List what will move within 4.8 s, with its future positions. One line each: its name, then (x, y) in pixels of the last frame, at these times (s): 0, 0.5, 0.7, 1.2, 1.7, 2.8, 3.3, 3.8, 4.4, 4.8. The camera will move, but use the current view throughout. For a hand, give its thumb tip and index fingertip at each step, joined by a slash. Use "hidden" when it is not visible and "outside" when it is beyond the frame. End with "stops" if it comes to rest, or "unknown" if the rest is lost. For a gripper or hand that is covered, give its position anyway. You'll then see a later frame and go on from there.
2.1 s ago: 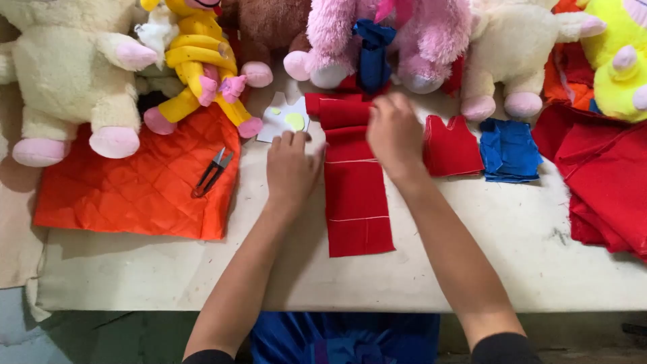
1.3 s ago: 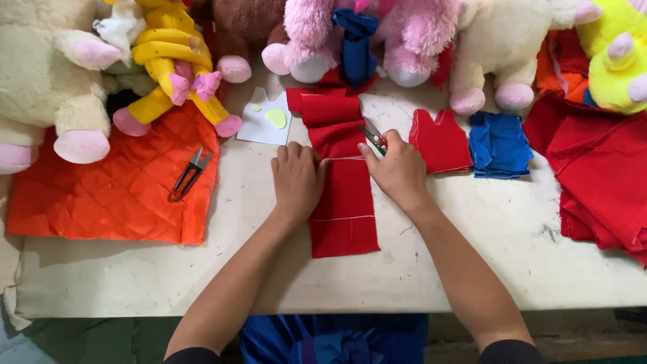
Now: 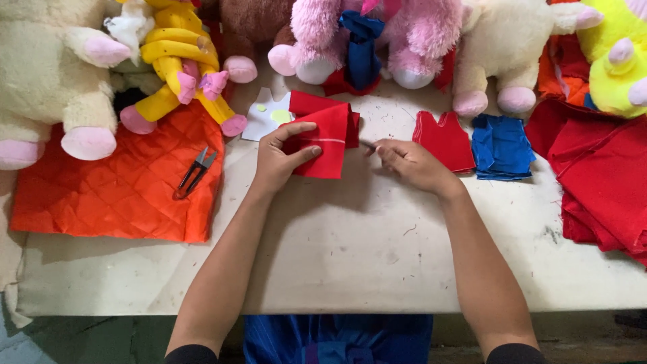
long red fabric strip: (326, 140) (329, 147) (328, 144) (330, 147) (332, 151) (341, 123) (318, 127) stops
black thread snips: (371, 148) (366, 158) (367, 158) (365, 160) (361, 162) (414, 132) (365, 137) (347, 165) stops
left hand: (321, 151)/(313, 123) (332, 163)/(328, 129) (331, 162)/(327, 124) (334, 165)/(331, 127) (335, 170)/(333, 131) (294, 129)/(328, 127) (316, 139)/(311, 136) (324, 148)/(299, 124) (325, 149)/(304, 123) (322, 144)/(257, 99)
right hand: (375, 143)/(365, 158) (369, 151)/(362, 168) (372, 148)/(368, 171) (367, 153)/(367, 178) (364, 154)/(373, 182) (382, 131)/(383, 127) (376, 137)/(357, 153) (359, 153)/(348, 186) (357, 158)/(355, 191) (358, 157)/(349, 191)

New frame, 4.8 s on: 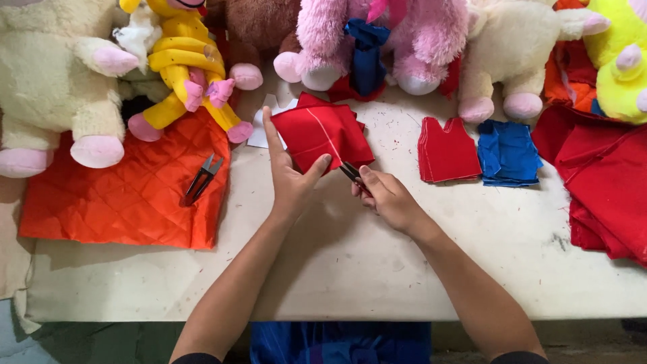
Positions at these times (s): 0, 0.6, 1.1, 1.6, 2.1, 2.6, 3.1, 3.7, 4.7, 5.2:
long red fabric strip: (321, 135) (320, 132) (329, 134) (337, 132) (336, 125) (338, 128) (337, 130) (341, 131) (343, 132) (346, 133)
black thread snips: (353, 174) (362, 165) (355, 169) (361, 168) (372, 159) (368, 160) (367, 163) (370, 163) (374, 157) (377, 157)
left hand: (328, 152)/(264, 108) (329, 156)/(296, 111) (343, 165)/(311, 115) (355, 161)/(325, 114) (356, 145)/(342, 112) (361, 150)/(343, 115) (362, 155)/(343, 119) (364, 157)/(342, 120) (376, 163)/(352, 115) (381, 171)/(359, 120)
right hand: (363, 165)/(354, 198) (374, 154)/(360, 185) (365, 160)/(355, 191) (365, 153)/(357, 177) (378, 143)/(364, 163) (372, 146)/(367, 173) (372, 148)/(367, 176) (374, 147)/(371, 177) (379, 146)/(367, 168) (381, 143)/(374, 170)

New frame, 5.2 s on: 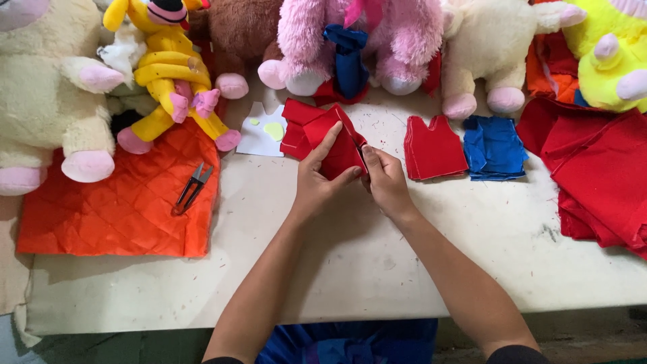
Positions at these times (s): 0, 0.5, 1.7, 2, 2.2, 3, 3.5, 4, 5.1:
long red fabric strip: (329, 138) (331, 139) (338, 148) (333, 155) (334, 160) stops
black thread snips: (362, 159) (367, 160) (366, 155) (352, 163) stops
left hand: (366, 172)/(341, 124) (369, 176)/(347, 127) (327, 151)/(301, 109) (342, 169)/(340, 135) (341, 174)/(343, 140) (342, 174)/(340, 136) (345, 177)/(342, 136) (346, 178)/(345, 136) (352, 186)/(350, 141)
right hand: (365, 145)/(360, 172) (368, 143)/(364, 171) (364, 139)/(361, 172) (357, 159)/(366, 185) (358, 161)/(368, 188) (355, 162)/(369, 192) (356, 163)/(358, 190) (356, 161)/(358, 191) (355, 162)/(365, 191)

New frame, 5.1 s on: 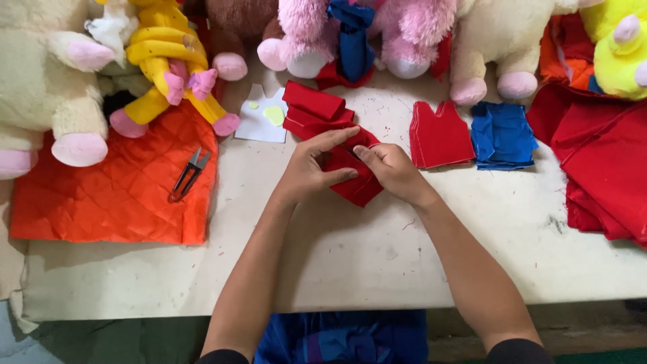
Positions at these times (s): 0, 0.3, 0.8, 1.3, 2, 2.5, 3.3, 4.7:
long red fabric strip: (336, 148) (338, 146) (338, 139) (339, 142) (325, 138) (330, 208) stops
black thread snips: (352, 151) (359, 152) (361, 157) (360, 159) (414, 123) (398, 125) (393, 151) (382, 156)
blue sewn fabric piece: (352, 40) (352, 40) (352, 40) (352, 40) (352, 40) (356, 37) (304, 114) (304, 133)
small red fabric piece: hidden hidden hidden hidden (385, 144) (372, 136) (373, 130) (358, 136)
left hand: (356, 174)/(355, 126) (351, 169)/(346, 115) (349, 174)/(340, 119) (350, 178)/(344, 117) (300, 142)/(290, 179) (356, 61)/(338, 65) (302, 106)/(297, 117) (323, 128)/(321, 115)
right hand: (359, 149)/(369, 179) (358, 146)/(363, 177) (362, 140)/(364, 172) (363, 145)/(361, 171) (393, 130)/(398, 127) (383, 128)/(387, 132) (381, 130)/(386, 138) (370, 143)/(367, 145)

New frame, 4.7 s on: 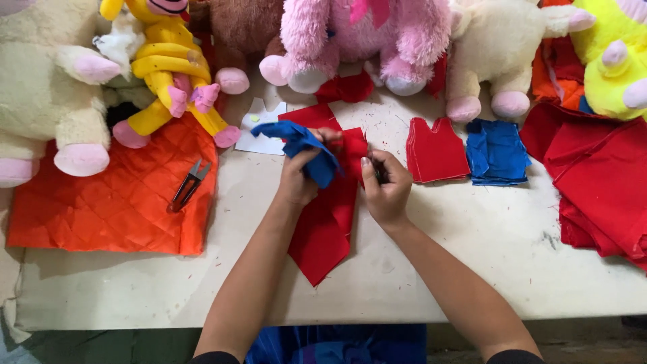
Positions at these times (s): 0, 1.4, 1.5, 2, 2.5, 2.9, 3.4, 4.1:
black thread snips: (379, 170) (366, 178) (368, 177) (359, 179) (363, 172) (338, 193) (355, 183) (352, 181)
blue sewn fabric piece: (303, 148) (321, 158) (323, 160) (311, 163) (318, 160) (307, 159) (317, 158) (312, 153)
left hand: (321, 142)/(320, 129) (353, 155)/(347, 143) (346, 152)/(341, 139) (296, 132)/(306, 130) (315, 137)/(323, 134) (301, 132)/(313, 141) (338, 136)/(328, 136) (326, 140)/(327, 139)
right hand: (368, 157)/(365, 159) (340, 170)/(350, 159) (347, 163)/(351, 162) (341, 172)/(341, 173) (346, 168)/(349, 177) (328, 187)/(320, 179) (341, 175)/(332, 166) (340, 174)/(338, 167)

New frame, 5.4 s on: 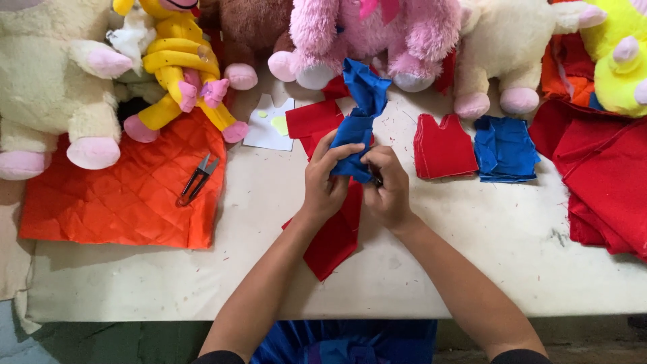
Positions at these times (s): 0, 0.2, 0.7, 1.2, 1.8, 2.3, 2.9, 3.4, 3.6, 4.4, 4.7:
black thread snips: (375, 175) (372, 182) (390, 136) (387, 132) (383, 150) (397, 137) (374, 163) (377, 177) (375, 176) (376, 180) (378, 185)
blue sewn fabric piece: (358, 123) (345, 127) (372, 135) (370, 137) (370, 140) (379, 134) (348, 140) (359, 167) (361, 162) (373, 157) (366, 169)
left hand: (349, 161)/(360, 145) (344, 158)/(348, 149) (370, 167)/(375, 141) (363, 166)/(379, 147) (359, 161)/(365, 159) (365, 165)/(361, 147) (346, 152)/(350, 134) (349, 157)/(360, 147) (351, 153)/(363, 148) (359, 148)/(370, 135) (350, 158)/(370, 143)
right hand: (362, 164)/(361, 163) (356, 176)/(353, 163) (386, 144)/(378, 144) (381, 136)/(372, 139) (360, 155)/(366, 131) (374, 155)/(382, 125) (346, 166)/(355, 138) (369, 164)/(373, 166) (364, 170)/(370, 169) (373, 177)/(377, 170) (372, 186)/(374, 177)

